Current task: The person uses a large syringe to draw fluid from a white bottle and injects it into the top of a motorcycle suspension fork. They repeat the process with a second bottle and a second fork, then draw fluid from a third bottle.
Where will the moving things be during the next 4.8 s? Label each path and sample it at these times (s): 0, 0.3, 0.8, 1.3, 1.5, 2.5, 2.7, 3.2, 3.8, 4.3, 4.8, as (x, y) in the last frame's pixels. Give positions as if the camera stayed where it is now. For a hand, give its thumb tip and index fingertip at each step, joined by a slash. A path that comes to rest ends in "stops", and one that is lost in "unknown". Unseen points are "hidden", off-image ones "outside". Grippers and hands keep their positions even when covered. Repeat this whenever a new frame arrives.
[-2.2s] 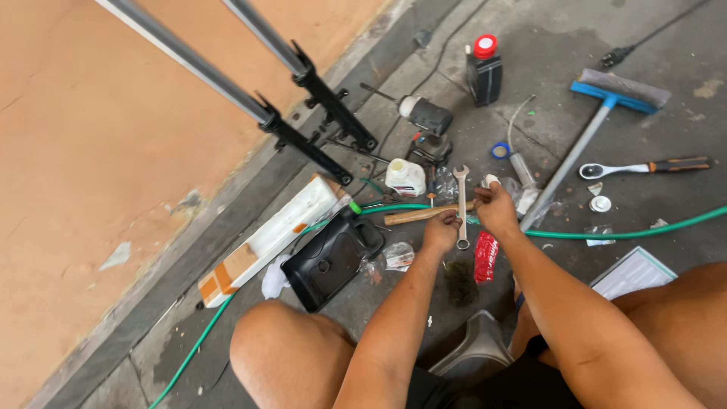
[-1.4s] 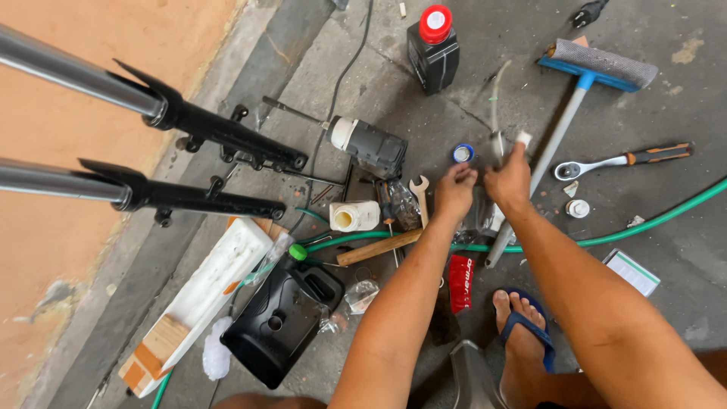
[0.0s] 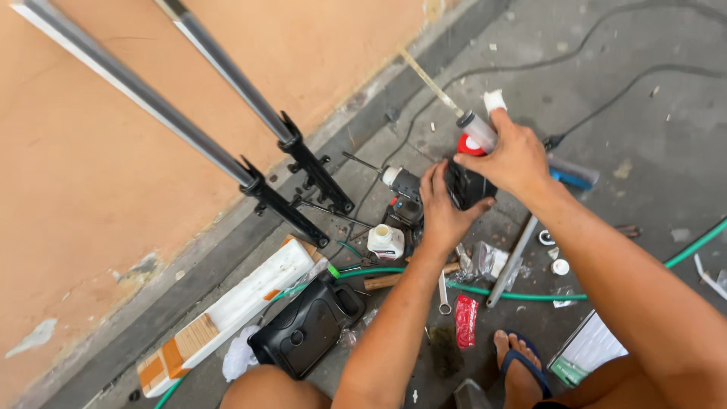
large clear syringe with tube: (480, 133) (461, 151) (399, 181) (425, 243) (427, 257) (427, 305) (427, 308) (425, 310) (428, 311) (436, 309) (434, 276)
black bottle with red cap: (469, 177) (456, 220) (398, 253) (370, 238) (388, 234) (405, 297) (406, 303) stops
white oil bottle with red label: (386, 241) (386, 241) (386, 241) (386, 241) (386, 241) (386, 241) (386, 241) (386, 241) (386, 241) (386, 241) (404, 233)
left hand: (493, 202)/(446, 160) (489, 250)/(432, 170) (422, 311)/(375, 206) (399, 266)/(336, 197) (413, 266)/(347, 215) (412, 310)/(396, 280) (410, 317)/(396, 286) (404, 315)/(396, 284) (415, 318)/(387, 281) (396, 268)/(377, 250) (400, 244)/(393, 219)
right hand: (461, 161)/(493, 133) (421, 210)/(456, 146) (395, 247)/(392, 152) (391, 289)/(421, 225) (383, 291)/(421, 253) (400, 330)/(425, 303) (406, 325)/(427, 305) (407, 324)/(426, 306) (410, 325)/(427, 306) (417, 319)/(434, 302) (416, 286)/(429, 274)

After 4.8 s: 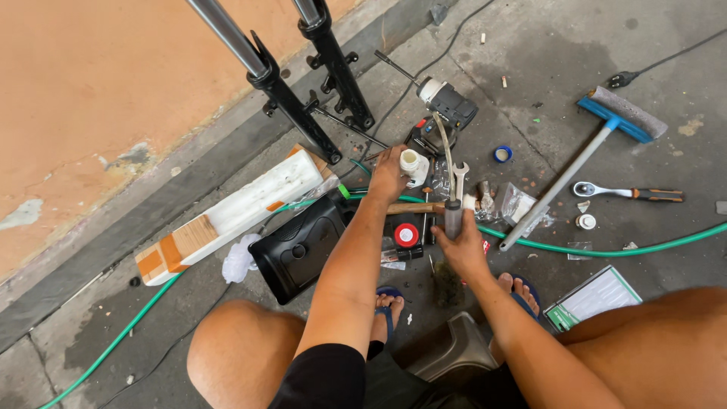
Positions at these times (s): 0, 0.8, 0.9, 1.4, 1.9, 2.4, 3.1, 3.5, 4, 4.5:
large clear syringe with tube: (453, 219) (487, 68) (483, 74) (491, 80) (494, 71) (500, 71) stops
white oil bottle with red label: (413, 168) (401, 21) (401, 32) (409, 38) (418, 33) (423, 31) stops
left hand: (408, 180)/(405, 150) outside outside (409, 118)/(349, 49) (414, 100)/(362, 38) (415, 98)/(366, 37) (417, 99)/(368, 40) (417, 99)/(370, 37) (419, 96)/(373, 33) (420, 93)/(374, 34)
right hand: (429, 228)/(446, 215) (437, 112)/(469, 55) (437, 117)/(469, 57) (447, 117)/(488, 75) (447, 108)/(487, 70) (450, 105)/(487, 71) (448, 110)/(484, 74) (448, 109)/(484, 73) stops

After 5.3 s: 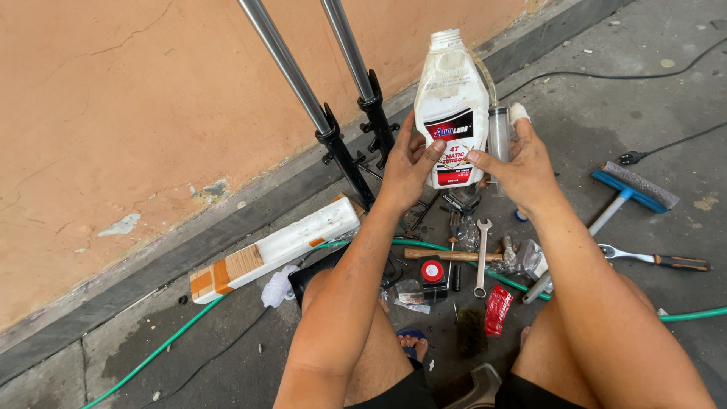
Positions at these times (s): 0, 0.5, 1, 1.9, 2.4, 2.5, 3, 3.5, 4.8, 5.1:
large clear syringe with tube: (498, 135) (498, 135) (498, 135) (499, 134) (505, 133) (506, 131) (513, 131) (513, 130) (517, 134) (525, 130)
white oil bottle with red label: (451, 110) (451, 110) (452, 110) (452, 110) (457, 122) (460, 130) (466, 146) (465, 147) (465, 147) (474, 142)
left hand: (445, 143)/(417, 112) (446, 142)/(417, 110) (445, 142)/(416, 112) (444, 142)/(416, 112) (456, 161)/(427, 114) (456, 162)/(431, 118) (450, 160)/(440, 123) (452, 160)/(440, 124) (457, 162)/(444, 118) (423, 149)/(415, 122)
right hand: (464, 152)/(489, 134) (464, 152)/(489, 134) (463, 149)/(487, 131) (462, 151)/(488, 131) (473, 157)/(497, 129) (473, 156)/(497, 127) (469, 151)/(502, 107) (470, 149)/(503, 107) (474, 155)/(507, 104) (482, 154)/(509, 111)

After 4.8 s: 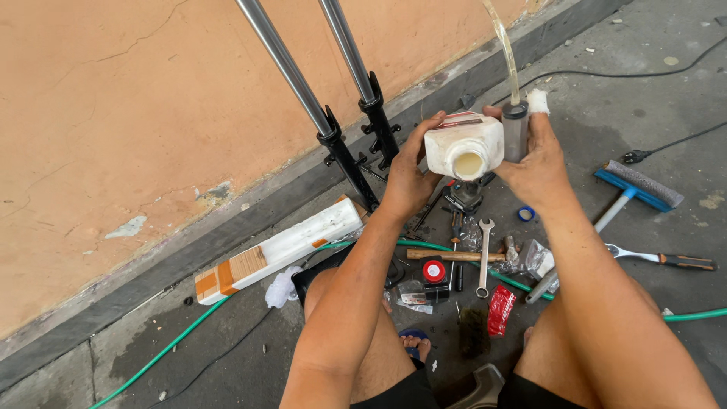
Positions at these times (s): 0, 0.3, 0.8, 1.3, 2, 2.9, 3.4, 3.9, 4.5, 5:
large clear syringe with tube: (515, 131) (523, 127) (504, 138) (602, 197) (474, 154) (456, 119) (458, 120) (457, 114) (462, 119) (467, 120)
white oil bottle with red label: (463, 144) (473, 140) (430, 143) (393, 123) (408, 114) (385, 117) (387, 121) (388, 120) stops
left hand: (455, 160)/(442, 116) (422, 147)/(414, 121) (415, 137)/(426, 133) (378, 124)/(389, 115) (398, 121)/(412, 116) (374, 117)/(385, 120) (374, 119)/(393, 121) (382, 122)/(389, 117) (388, 122)/(389, 117) (390, 123)/(390, 119)
right hand: (472, 153)/(505, 101) (480, 152)/(507, 108) (489, 161)/(516, 129) (607, 213)/(615, 174) (474, 163)/(489, 140) (498, 129)/(511, 100) (491, 135)/(499, 96) (482, 127)/(498, 48) (495, 120)/(509, 65) (500, 122)/(522, 60)

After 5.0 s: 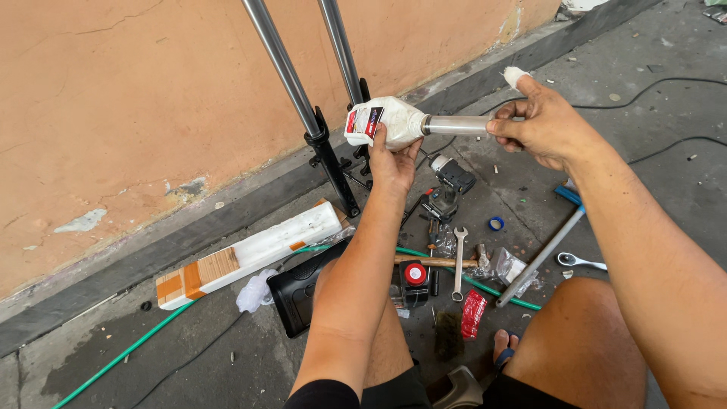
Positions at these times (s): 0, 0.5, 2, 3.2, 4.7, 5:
left hand: (382, 125)/(380, 122) (382, 124)/(376, 120) (377, 123)/(366, 118) stops
right hand: (489, 128)/(509, 75) (490, 127)/(515, 74) (490, 125)/(515, 73) (491, 124)/(521, 75) (490, 121)/(535, 82) (490, 121)/(536, 82)

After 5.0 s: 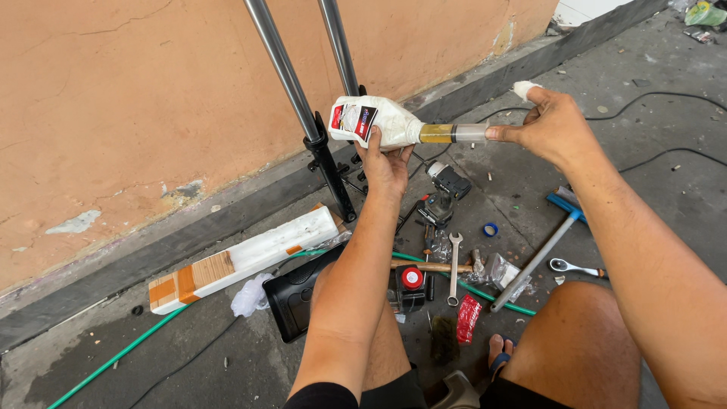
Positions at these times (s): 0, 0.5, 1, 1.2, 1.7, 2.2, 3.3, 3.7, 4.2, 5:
left hand: (377, 129)/(362, 123) (378, 129)/(362, 124) (373, 123)/(351, 135) (372, 123)/(351, 138) (375, 128)/(364, 122) (378, 128)/(363, 122) (376, 128)/(360, 121) stops
right hand: (488, 128)/(530, 92) (488, 129)/(535, 92) (493, 135)/(533, 92) (491, 140)/(517, 111) (485, 147)/(486, 141) (487, 151)/(499, 147) (485, 150)/(498, 140) (485, 149)/(508, 145) stops

